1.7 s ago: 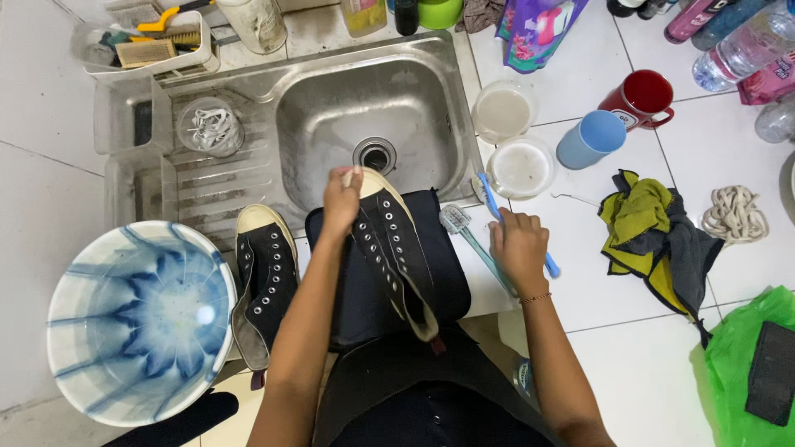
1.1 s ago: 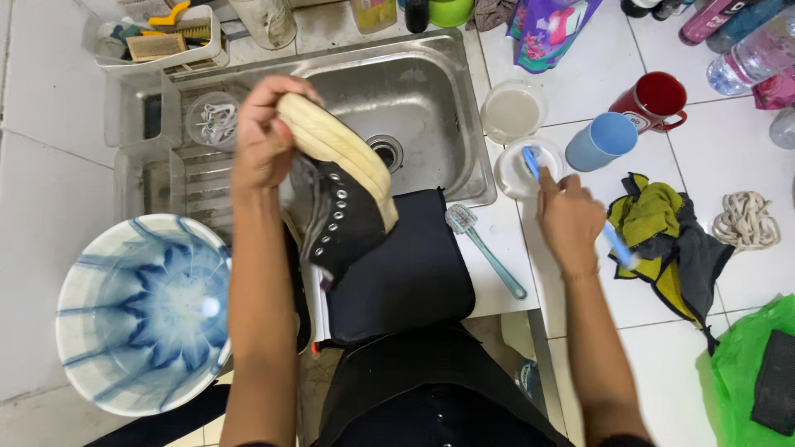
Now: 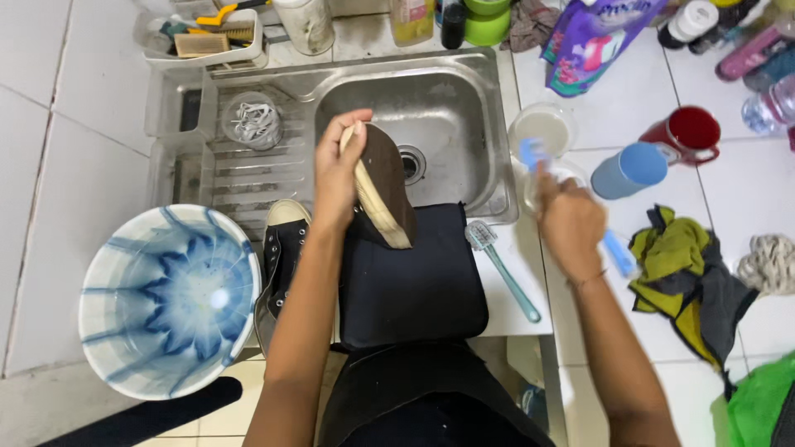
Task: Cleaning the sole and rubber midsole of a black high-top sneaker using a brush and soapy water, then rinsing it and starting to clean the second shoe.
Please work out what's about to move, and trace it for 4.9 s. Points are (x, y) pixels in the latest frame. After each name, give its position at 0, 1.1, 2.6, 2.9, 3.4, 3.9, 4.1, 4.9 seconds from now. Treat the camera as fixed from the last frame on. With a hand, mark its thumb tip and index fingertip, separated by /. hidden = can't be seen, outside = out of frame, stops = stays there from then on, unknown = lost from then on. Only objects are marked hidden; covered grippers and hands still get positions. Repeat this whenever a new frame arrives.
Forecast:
black high-top sneaker: (379, 186) (378, 188) (366, 194) (365, 196) (354, 196) (348, 222) (356, 232) (386, 248)
blue long-handled brush: (578, 209) (445, 186) (427, 216) (420, 201) (413, 253) (401, 270) (414, 273) (603, 224)
left hand: (362, 126)/(368, 114) (296, 132)/(378, 124) (274, 148)/(350, 138) (281, 146)/(356, 138) (254, 163)/(328, 145) (240, 217)/(304, 191) (260, 248)/(312, 214) (383, 329)/(392, 273)
right hand: (546, 208)/(543, 177) (417, 185)/(397, 163) (411, 217)/(398, 198) (401, 201)/(387, 180) (392, 257)/(382, 238) (387, 266)/(385, 241) (398, 271)/(397, 246) (568, 207)/(564, 195)

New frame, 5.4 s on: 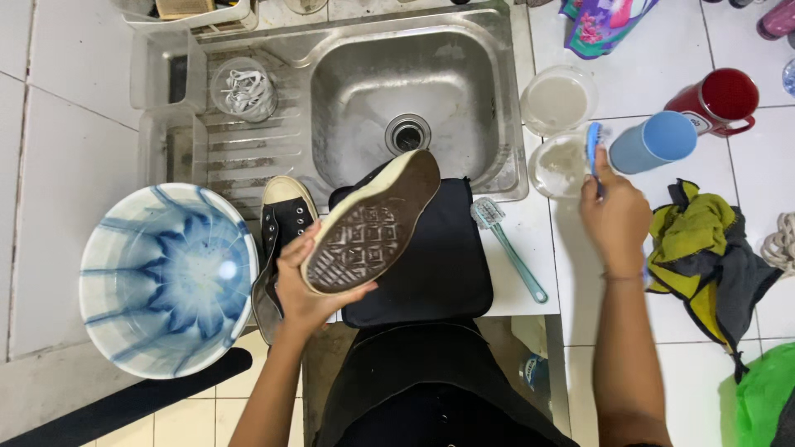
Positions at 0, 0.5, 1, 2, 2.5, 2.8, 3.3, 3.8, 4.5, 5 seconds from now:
blue long-handled brush: (611, 201) (454, 228) (462, 202) (468, 246) (452, 247) (451, 240) (446, 198) (460, 244) (455, 222) (457, 214)
left hand: (373, 295)/(308, 246) (381, 283)/(333, 236) (379, 288)/(328, 247) (376, 286)/(325, 247) (375, 282)/(327, 244) (378, 286)/(328, 250) (386, 293)/(337, 267) stops
right hand: (592, 188)/(597, 156) (427, 226)/(418, 203) (437, 202)/(421, 177) (441, 255)/(414, 234) (418, 251)/(408, 229) (410, 240)/(412, 226) (404, 179)/(425, 204) (431, 236)/(428, 213) (435, 208)/(436, 185) (418, 202)/(435, 201)

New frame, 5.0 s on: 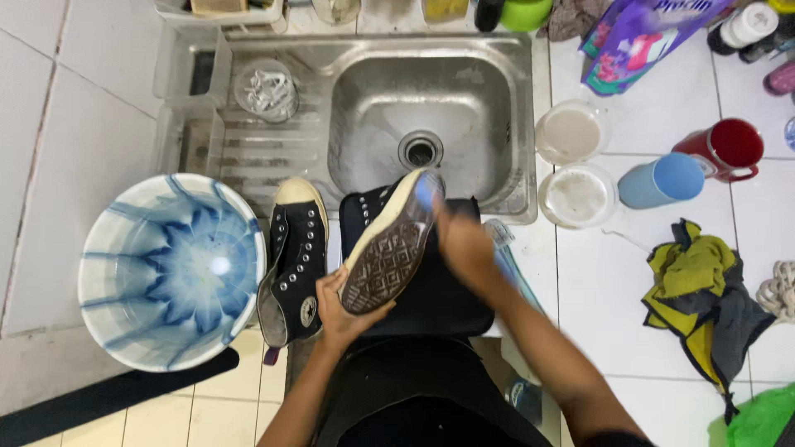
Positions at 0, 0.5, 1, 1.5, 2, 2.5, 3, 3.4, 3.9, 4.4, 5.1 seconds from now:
black high-top sneaker: (391, 243) (391, 243) (390, 243) (389, 242) (388, 240) (386, 240) (388, 233) (378, 224) (410, 195) (408, 190) (401, 192)
blue long-handled brush: (470, 233) (469, 225) (453, 266) (467, 214) (468, 232) (445, 258) (467, 248) (470, 259) (458, 234) (445, 203) (443, 214)
left hand: (390, 308)/(346, 278) (390, 309)/(345, 280) (386, 310)/(340, 280) (385, 312)/(341, 283) (387, 307)/(343, 277) (383, 310)/(340, 278) (385, 297)/(343, 246) (352, 278)/(365, 189) (342, 129)/(428, 131) (316, 119)/(426, 118) (312, 126)/(420, 127)
right hand: (433, 218)/(448, 218) (431, 203)/(449, 215) (418, 270)/(427, 273) (437, 211)/(449, 220) (440, 221)/(438, 199) (422, 260)/(411, 246) (436, 248)/(425, 230) (445, 248)/(442, 223) (440, 235)/(431, 211) (431, 204)/(407, 176) (424, 219)/(406, 196)

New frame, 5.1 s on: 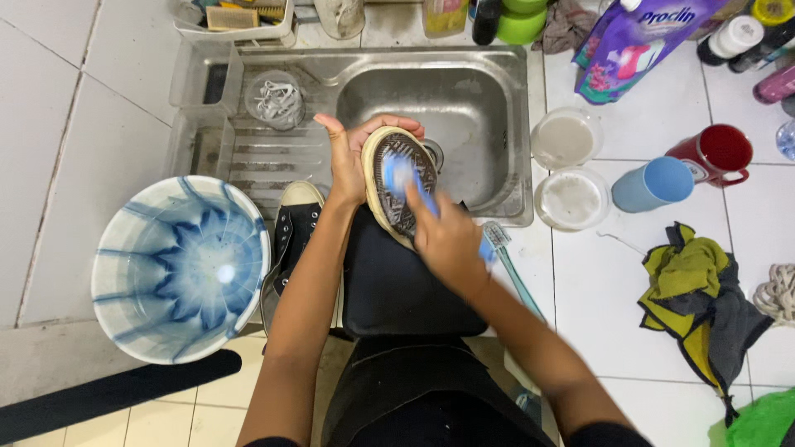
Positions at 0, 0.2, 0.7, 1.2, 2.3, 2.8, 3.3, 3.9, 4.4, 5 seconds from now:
black high-top sneaker: (400, 186) (396, 189) (390, 181) (387, 182) (384, 191) (380, 190) (376, 191) stops
blue long-handled brush: (440, 209) (456, 193) (427, 214) (433, 222) (394, 267) (426, 279) (425, 273) (435, 283) (440, 281) (442, 260)
left hand: (317, 123)/(417, 126) (313, 122)/(410, 125) (308, 118)/(403, 124) (307, 118)/(400, 125) (288, 146)/(368, 139) (280, 145)/(356, 140) (274, 151)/(344, 143) (270, 146)/(340, 138) stops
right hand: (422, 214)/(405, 191) (439, 192)/(421, 170) (415, 224)/(389, 206) (415, 223)/(407, 204) (371, 269)/(361, 246) (417, 272)/(418, 244) (408, 268)/(408, 250) (427, 263)/(436, 243) (434, 250)/(440, 233) (423, 256)/(409, 229)

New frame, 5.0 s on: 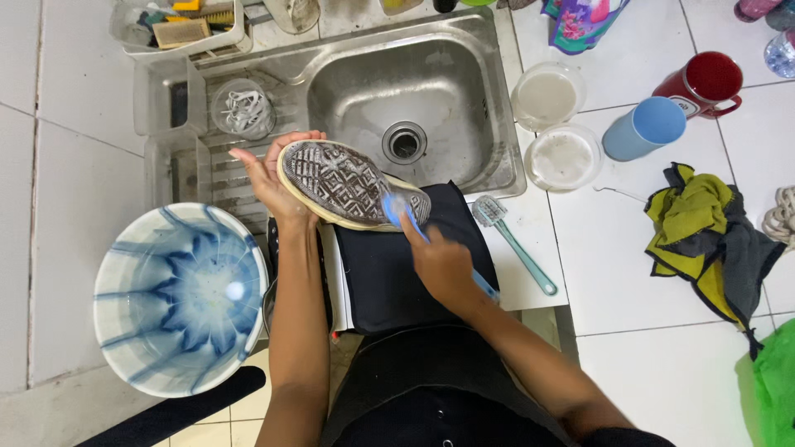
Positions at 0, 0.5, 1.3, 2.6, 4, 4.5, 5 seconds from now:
blue long-handled brush: (439, 247) (424, 232) (438, 258) (400, 214) (381, 226) (423, 243) (419, 256)
left hand: (234, 161)/(307, 140) (242, 162)/(313, 141) (228, 172)/(294, 144) (238, 166)/(309, 144) (255, 165)/(328, 149) (245, 164)/(318, 146) (250, 162)/(319, 144)
right hand: (419, 247)/(400, 222) (405, 229)/(395, 203) (428, 252)/(430, 227) (391, 213)/(386, 191) (360, 233)/(338, 210) (404, 243)/(402, 214) (397, 254)/(391, 233)

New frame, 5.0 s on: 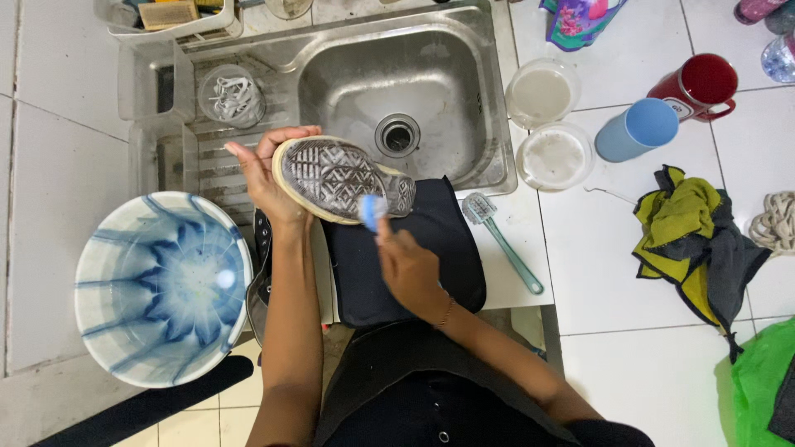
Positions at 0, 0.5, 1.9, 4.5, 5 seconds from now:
black high-top sneaker: (343, 181) (343, 191) (317, 176) (334, 51) (340, 53)
blue long-handled brush: (402, 255) (457, 263) (442, 260) stops
light blue plastic cup: (636, 130) (636, 130) hidden outside outside
left hand: (231, 153)/(304, 137) (271, 218)/(290, 157) (235, 145)/(285, 103) outside outside
right hand: (384, 250)/(378, 229) (449, 240)/(452, 217) (179, 283)/(100, 292) outside outside

